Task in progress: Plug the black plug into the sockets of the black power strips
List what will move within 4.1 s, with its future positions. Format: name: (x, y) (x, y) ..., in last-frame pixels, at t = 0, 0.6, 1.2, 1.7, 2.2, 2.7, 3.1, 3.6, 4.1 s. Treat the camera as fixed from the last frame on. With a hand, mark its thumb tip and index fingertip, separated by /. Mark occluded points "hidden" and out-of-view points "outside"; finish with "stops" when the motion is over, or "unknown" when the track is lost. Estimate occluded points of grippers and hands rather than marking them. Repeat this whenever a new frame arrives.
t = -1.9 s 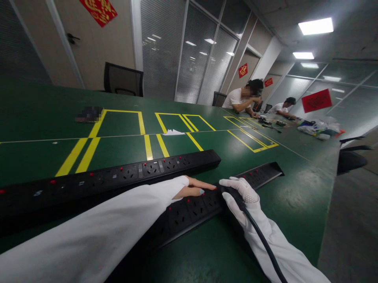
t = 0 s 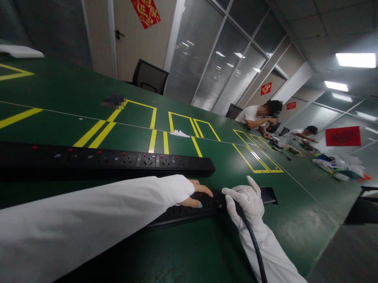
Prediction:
black plug with cord: (229, 200) (226, 201) (224, 202) (221, 201) (221, 196) (221, 198) (222, 198) (222, 200) (224, 202)
right hand: (231, 196)/(224, 190) (225, 194)/(221, 187) (226, 200)/(219, 192) (222, 203)/(218, 191) (221, 197)/(217, 188) stops

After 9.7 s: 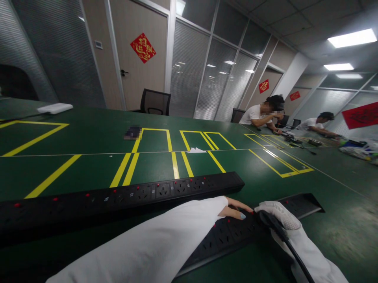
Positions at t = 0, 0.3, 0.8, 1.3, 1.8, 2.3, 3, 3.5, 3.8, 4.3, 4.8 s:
left hand: (245, 217)/(250, 209) (245, 218)/(250, 209) (245, 218)/(250, 208) (246, 218)/(251, 209) (243, 221)/(250, 208) (242, 222)/(254, 211) (244, 222)/(253, 210) (244, 222)/(254, 210) (243, 223)/(254, 211) (240, 224)/(255, 213) (241, 220)/(254, 210)
right hand: (264, 211)/(257, 209) (265, 212)/(257, 209) (260, 220)/(258, 208) (258, 219)/(258, 207) (258, 220)/(259, 209) (259, 220)/(260, 209) (259, 220)/(259, 208) (264, 223)/(262, 205) (268, 223)/(267, 209) stops

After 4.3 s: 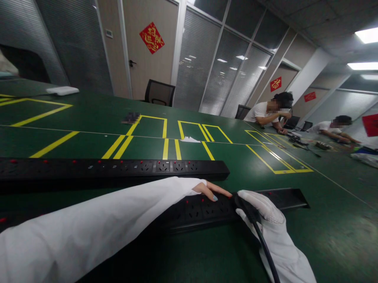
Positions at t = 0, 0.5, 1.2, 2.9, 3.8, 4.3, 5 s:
black plug with cord: (245, 205) (242, 203) (242, 202) (258, 199) (258, 199) (259, 202) (259, 203)
right hand: (241, 206)/(241, 192) (239, 206)/(240, 192) (240, 206)/(240, 192) (253, 202)/(261, 189) (255, 202)/(257, 189) (255, 203)/(257, 190) (253, 205)/(254, 192)

